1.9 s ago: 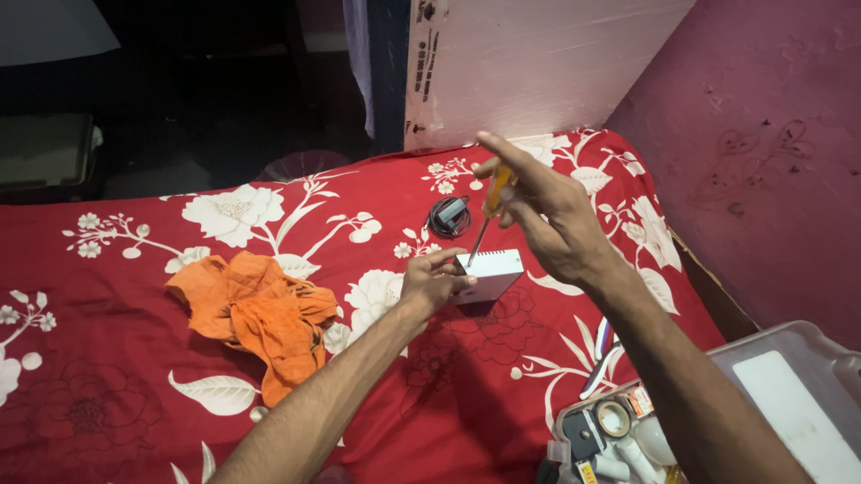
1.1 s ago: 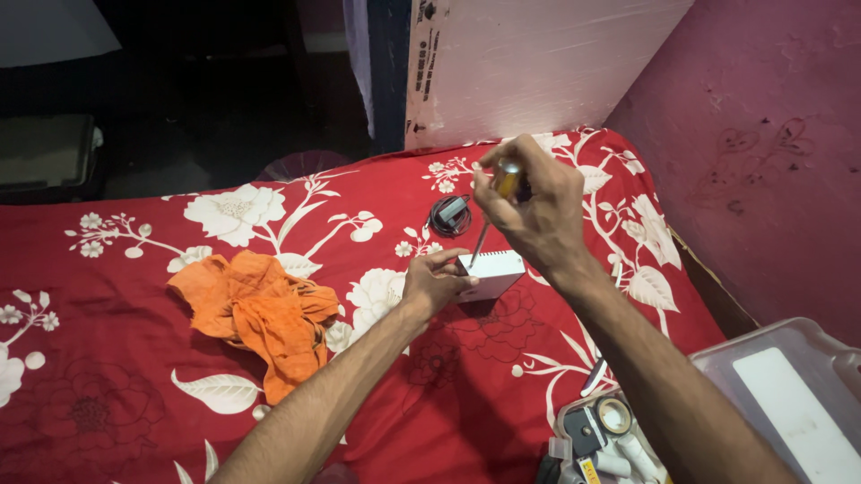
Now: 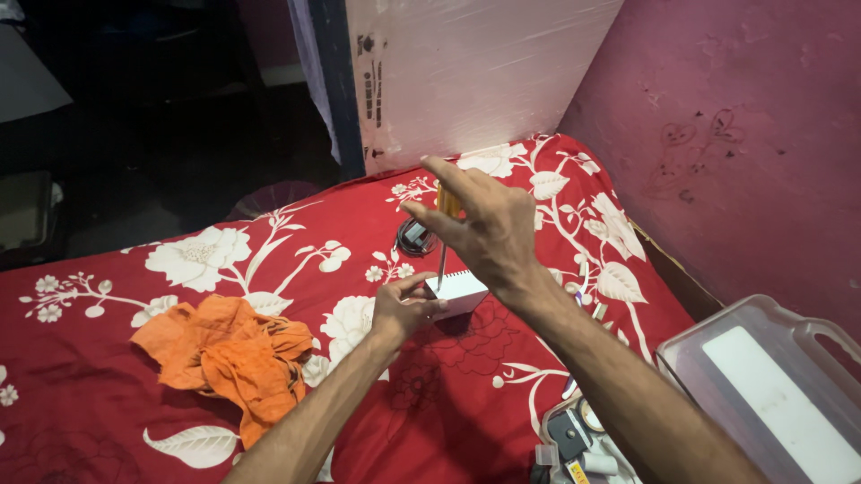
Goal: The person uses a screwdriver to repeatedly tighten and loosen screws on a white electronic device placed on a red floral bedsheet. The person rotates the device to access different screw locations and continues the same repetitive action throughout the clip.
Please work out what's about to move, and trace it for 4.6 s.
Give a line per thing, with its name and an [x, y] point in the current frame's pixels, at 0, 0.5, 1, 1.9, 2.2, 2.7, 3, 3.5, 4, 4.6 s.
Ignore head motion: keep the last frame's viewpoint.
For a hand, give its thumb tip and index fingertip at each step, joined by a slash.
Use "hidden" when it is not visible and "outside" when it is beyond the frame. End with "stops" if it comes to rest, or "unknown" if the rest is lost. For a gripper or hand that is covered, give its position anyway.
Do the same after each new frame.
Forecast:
yellow-handled screwdriver: [445, 231] [435, 247] [443, 235] [437, 229] [436, 231] [427, 230] [435, 230] [441, 239] [428, 232] [439, 233]
right hand: [406, 209]/[427, 158] [422, 212]/[401, 192] [426, 197]/[427, 184] [432, 212]/[422, 176] [420, 226]/[425, 182] [433, 221]/[408, 178] [440, 215]/[422, 170] [410, 217]/[423, 181] [418, 224]/[409, 184] [417, 216]/[414, 165]

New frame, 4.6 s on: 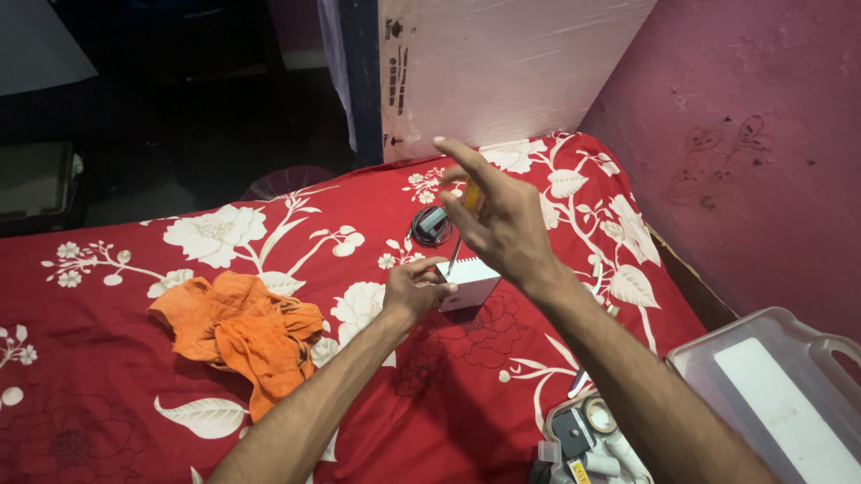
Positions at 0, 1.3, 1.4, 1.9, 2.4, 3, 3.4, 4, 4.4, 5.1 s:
yellow-handled screwdriver: [465, 218] [456, 211] [455, 220] [463, 208] [448, 227] [458, 217] [446, 218] [459, 206] [463, 215] [450, 220]
right hand: [443, 199]/[444, 147] [434, 201]/[430, 159] [453, 202]/[437, 173] [443, 191]/[468, 160] [445, 213]/[429, 177] [430, 203]/[446, 169] [443, 211]/[420, 159] [448, 199]/[456, 152] [438, 203]/[441, 144] [430, 213]/[442, 177]

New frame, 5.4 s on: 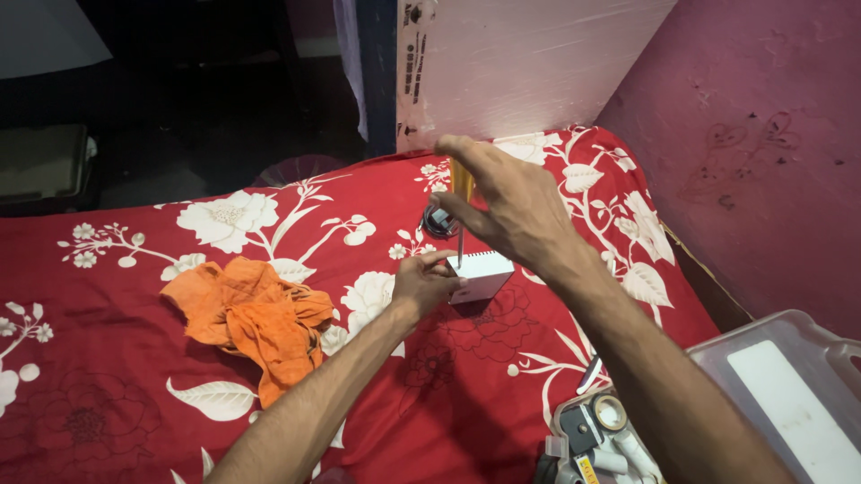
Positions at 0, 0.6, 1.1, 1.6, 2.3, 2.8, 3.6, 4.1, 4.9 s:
yellow-handled screwdriver: [461, 204] [466, 200] [474, 212] [459, 220] [461, 213] [464, 206] [485, 211] [481, 207] [463, 213]
right hand: [440, 195]/[441, 144] [446, 197]/[468, 155] [447, 204]/[454, 150] [436, 223]/[431, 179] [446, 208]/[432, 149] [444, 198]/[453, 157] [473, 214]/[470, 149] [467, 203]/[472, 154] [452, 193]/[436, 159]

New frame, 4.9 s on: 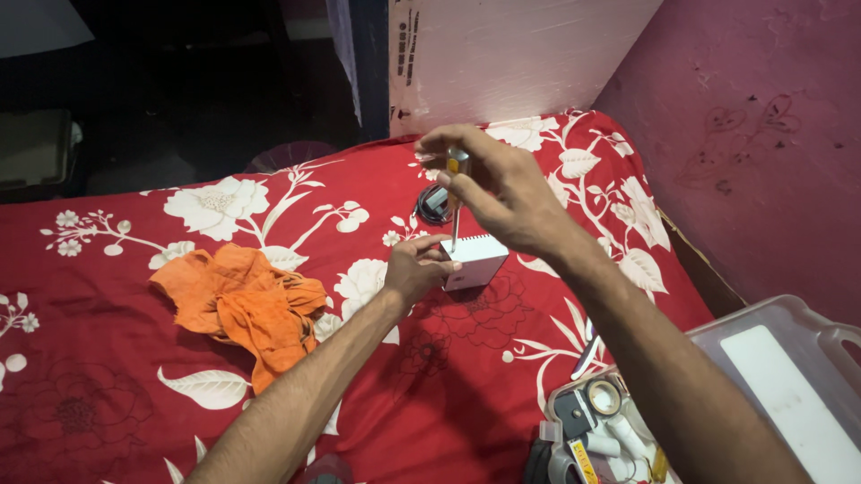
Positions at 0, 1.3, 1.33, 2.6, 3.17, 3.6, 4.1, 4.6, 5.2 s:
yellow-handled screwdriver: [456, 195] [463, 199] [462, 200] [470, 192] [534, 196] [502, 196] [463, 194] stops
right hand: [444, 175]/[427, 139] [444, 185]/[436, 156] [449, 189]/[436, 158] [452, 159]/[469, 152] [551, 150]/[567, 138] [496, 160]/[515, 123] [453, 179]/[435, 136] [461, 174]/[432, 112] [448, 174]/[445, 129]

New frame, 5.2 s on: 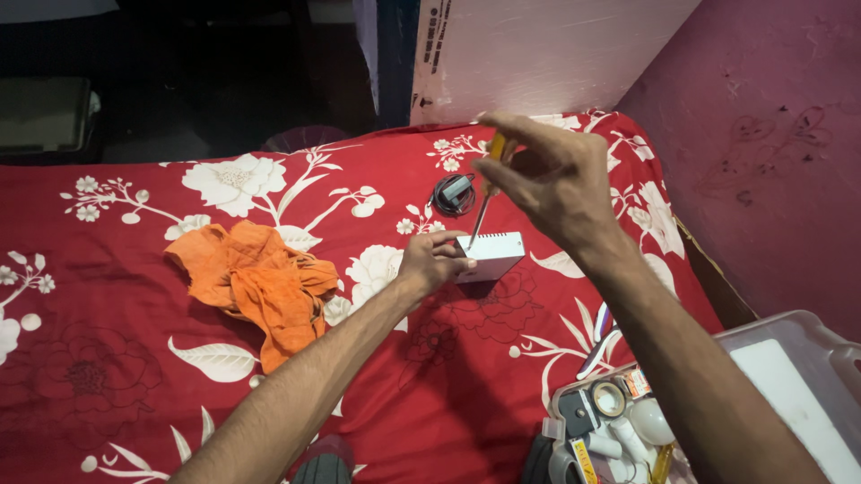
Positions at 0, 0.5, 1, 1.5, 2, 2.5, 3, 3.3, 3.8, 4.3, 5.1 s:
yellow-handled screwdriver: [490, 186] [492, 186] [482, 190] [493, 184] [492, 180] [500, 182] [505, 188] [489, 187] [495, 181] [571, 177] [513, 245]
left hand: [471, 265]/[467, 235] [470, 264]/[463, 233] [473, 260]/[474, 233] [475, 258]/[471, 231] [472, 261]/[469, 231] [472, 263]/[467, 233] [472, 263]/[465, 234] [473, 265]/[469, 235] [476, 262]/[472, 233] [465, 285]/[453, 253] [481, 266]/[478, 219]
right hand: [478, 167]/[480, 121] [517, 160]/[489, 111] [473, 184]/[474, 141] [473, 176]/[483, 125] [486, 164]/[490, 132] [479, 145]/[510, 110] [525, 160]/[501, 109] [483, 171]/[476, 129] [466, 170]/[503, 164] [550, 147]/[559, 175] [502, 277]/[503, 222]

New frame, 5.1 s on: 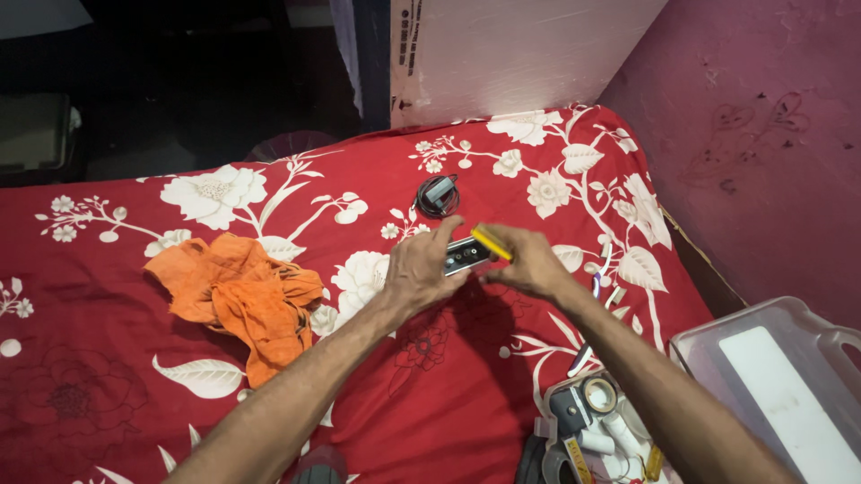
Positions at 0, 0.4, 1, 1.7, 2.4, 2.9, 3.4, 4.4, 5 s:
yellow-handled screwdriver: [492, 246] [495, 260] [522, 259] [532, 248] [562, 226] [509, 228] [515, 236] [501, 250] [501, 248]
white electronic device box: [465, 254] [475, 262] [477, 255] [474, 253] [468, 264] [467, 295] [476, 301] stops
left hand: [462, 269]/[456, 222] [477, 277]/[480, 203] [456, 273]/[466, 244] [448, 275]/[449, 224] [440, 281]/[445, 248] [431, 311]/[457, 282] [424, 306]/[425, 268] [410, 268]/[417, 259] [421, 269]/[427, 248]
right hand: [483, 278]/[482, 224] [480, 279]/[483, 246] [492, 279]/[500, 243] [498, 270]/[507, 229] [604, 193]/[577, 196] [551, 218]/[535, 227] [553, 229]/[540, 236] [533, 241]/[522, 247] [534, 241]/[521, 248]

